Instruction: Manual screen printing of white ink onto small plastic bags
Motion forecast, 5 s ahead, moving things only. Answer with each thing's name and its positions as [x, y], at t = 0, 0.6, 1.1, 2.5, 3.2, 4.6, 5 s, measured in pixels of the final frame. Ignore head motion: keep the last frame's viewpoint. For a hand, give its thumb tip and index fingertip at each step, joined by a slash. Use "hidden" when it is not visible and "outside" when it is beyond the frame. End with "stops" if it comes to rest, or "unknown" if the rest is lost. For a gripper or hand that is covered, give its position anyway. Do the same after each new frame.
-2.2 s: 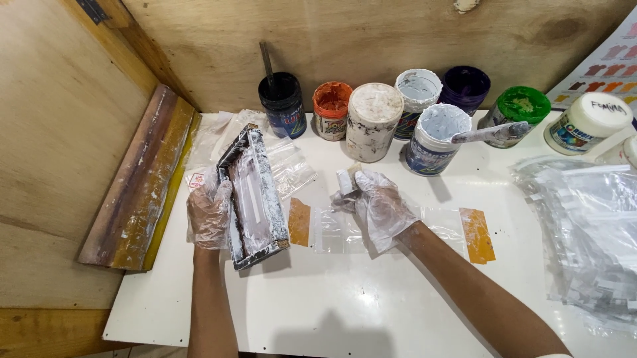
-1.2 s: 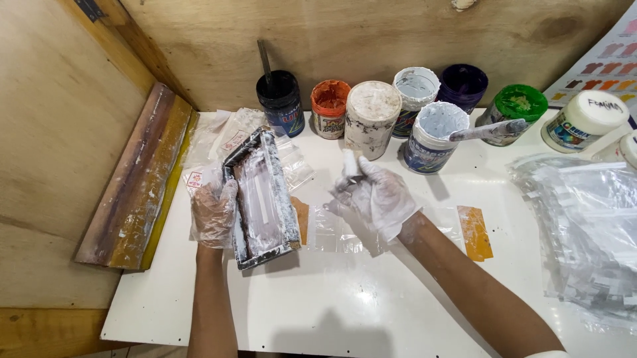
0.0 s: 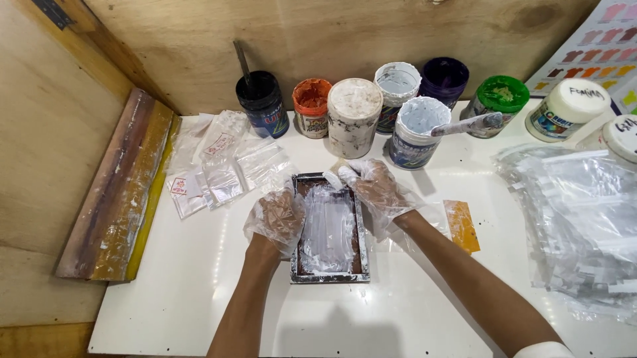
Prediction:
small black screen printing frame: [328, 228] [329, 230] [329, 231] [326, 229] [325, 233] [260, 191] [263, 192]
small square squeegee: [334, 180] [334, 184] [329, 195] [326, 231] [349, 198] [372, 182] [369, 186]
left hand: [297, 198]/[289, 193] [299, 202]/[293, 196] [300, 203]/[296, 196] [301, 214]/[297, 206] [314, 209]/[296, 201] [228, 185]/[224, 189] [226, 186]/[223, 192]
right hand: [344, 172]/[354, 175] [333, 179]/[345, 191] [326, 198]/[339, 199] [338, 226]/[347, 226] [354, 200]/[344, 202] [384, 176]/[389, 180] [376, 179]/[375, 182]

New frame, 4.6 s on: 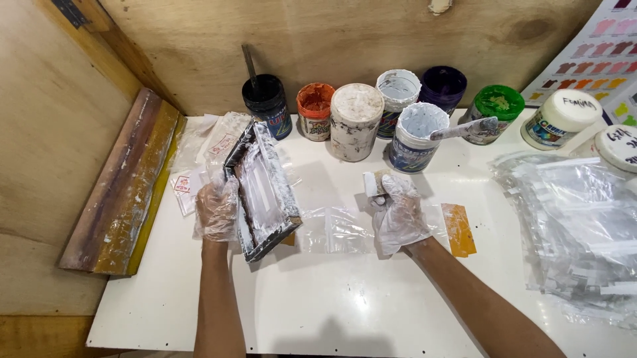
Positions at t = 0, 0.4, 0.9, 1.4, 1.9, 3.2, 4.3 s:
small black screen printing frame: [261, 192] [265, 193] [265, 193] [269, 194] [364, 218] [365, 227] [364, 230]
small square squeegee: [372, 184] [370, 187] [343, 206] [357, 189] [397, 173] [401, 174] [357, 206]
left hand: [230, 185]/[226, 189] [228, 186]/[225, 192] [233, 189]/[231, 193] [240, 187]/[234, 189] [310, 190]/[299, 191] [328, 206]/[317, 198] [335, 208]/[326, 194]
right hand: [384, 179]/[389, 183] [377, 180]/[375, 183] [338, 196]/[332, 200] [361, 181]/[354, 183] [406, 167]/[401, 165] [411, 167]/[409, 166] [364, 216]/[363, 213]

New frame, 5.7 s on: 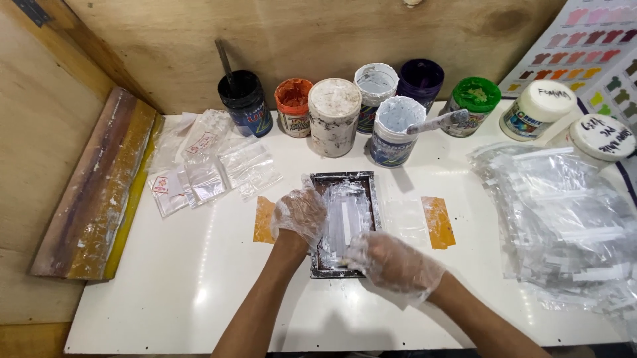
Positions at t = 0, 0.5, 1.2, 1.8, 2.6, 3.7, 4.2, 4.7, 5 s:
small black screen printing frame: [344, 224] [347, 221] [348, 222] [283, 191] [291, 192] [396, 220] [392, 223] [387, 225] [386, 228]
small square squeegee: [351, 259] [400, 170] [390, 184] [395, 181] [426, 168] [431, 171] [397, 185] [376, 193] [370, 200]
left hand: [311, 216]/[306, 190] [309, 198]/[301, 190] [316, 197]/[310, 191] [255, 175]/[246, 178] [263, 170]/[258, 177] [363, 187]/[359, 198] [363, 213]/[358, 209] [360, 201]/[353, 191] [360, 213]/[352, 205]
right hand: [363, 256]/[338, 258] [406, 168]/[403, 170] [396, 181]/[392, 182] [399, 180]/[402, 178] [436, 164]/[433, 166] [446, 164]/[445, 171] [400, 187]/[396, 192] [405, 195]/[405, 206] [376, 218]/[382, 223]

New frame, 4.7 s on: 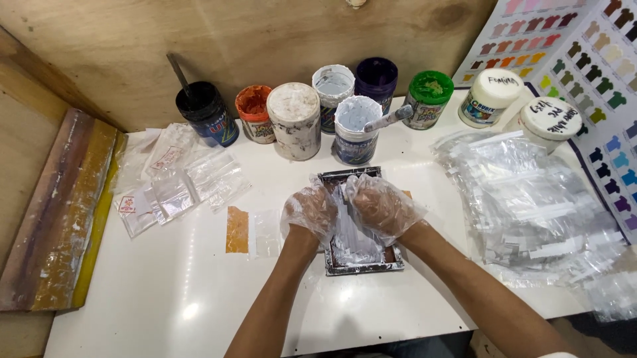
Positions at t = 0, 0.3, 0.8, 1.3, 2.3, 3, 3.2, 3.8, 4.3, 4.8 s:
small square squeegee: [347, 193] [344, 199] [353, 232] [365, 211] [348, 193] [359, 251] [365, 259] [368, 183] [365, 186] [368, 181]
left hand: [331, 202]/[325, 193] [334, 214]/[327, 206] [333, 214]/[325, 204] [332, 210]/[331, 201] [328, 197]/[325, 185] [328, 217]/[321, 193] [338, 204]/[335, 205] [332, 206]/[337, 196] [291, 201]/[287, 183] [311, 230]/[302, 188]
right hand: [376, 192]/[376, 203] [351, 217]/[357, 221] [361, 230]/[363, 237] [374, 217]/[362, 223] [356, 207]/[360, 214] [371, 250]/[371, 257] [370, 251]/[365, 261] [377, 191]/[382, 194] [364, 192]/[375, 170] [381, 190]/[389, 188]

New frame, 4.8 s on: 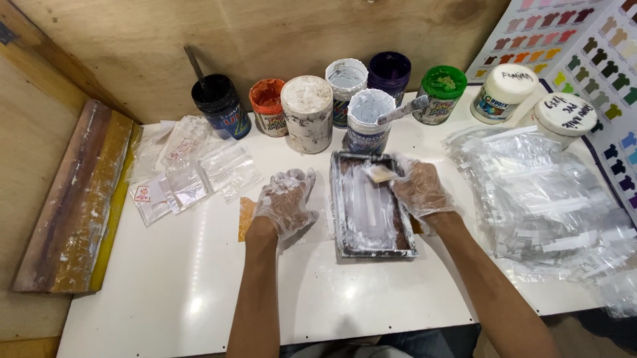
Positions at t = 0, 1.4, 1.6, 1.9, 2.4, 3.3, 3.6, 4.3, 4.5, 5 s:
small black screen printing frame: [372, 206] [431, 224] [401, 249] [360, 297] [350, 302] stops
small square squeegee: [380, 174] [420, 179] [383, 199] [327, 263] [316, 283] stops
strip of clear plastic bags: [320, 221] [320, 221] [320, 221] [320, 221] [320, 221] [320, 221] [312, 206] [287, 183] [296, 189] [359, 182]
left hand: [321, 222]/[313, 181] [276, 174]/[279, 158] [242, 163]/[256, 154] [243, 170]/[257, 162] [275, 181]/[273, 175] [306, 209]/[302, 187] [304, 205]/[301, 183] [300, 158]/[288, 149] [311, 173]/[299, 157] [341, 203]/[339, 189]
right hand: [392, 184]/[399, 182] [425, 178]/[418, 155] [387, 197]/[380, 186] [343, 255]/[335, 250] [334, 264]/[330, 255] [329, 165]/[331, 176] [327, 169]/[330, 184] [332, 190]/[347, 198] [341, 165]/[334, 176] [422, 150]/[377, 142]

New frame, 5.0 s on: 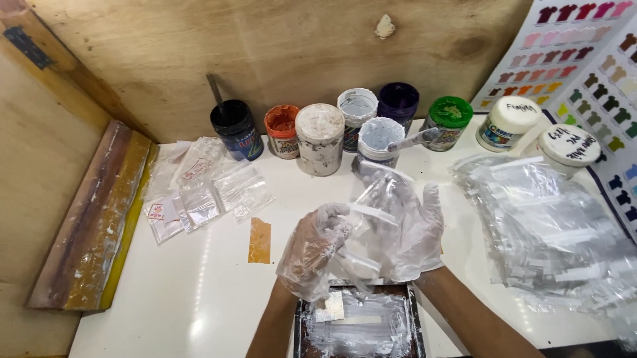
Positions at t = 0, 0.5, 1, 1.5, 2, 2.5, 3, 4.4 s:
strip of clear plastic bags: [374, 218] [410, 219] [479, 210] [509, 202] [556, 213] [551, 211] [547, 216] [534, 222]
left hand: [349, 227]/[347, 213] [386, 222]/[385, 220] [470, 223]/[458, 212] [508, 225]/[493, 224] [550, 243]/[536, 241] [564, 248]/[548, 241] [569, 244]/[529, 217] [396, 289]/[415, 258]
right hand: [430, 180]/[385, 169] [430, 198]/[417, 195] [476, 156]/[465, 150] [454, 140]/[462, 127] [530, 145]/[527, 126] [509, 145]/[522, 141] [532, 143]/[536, 137] [471, 168]/[450, 195]

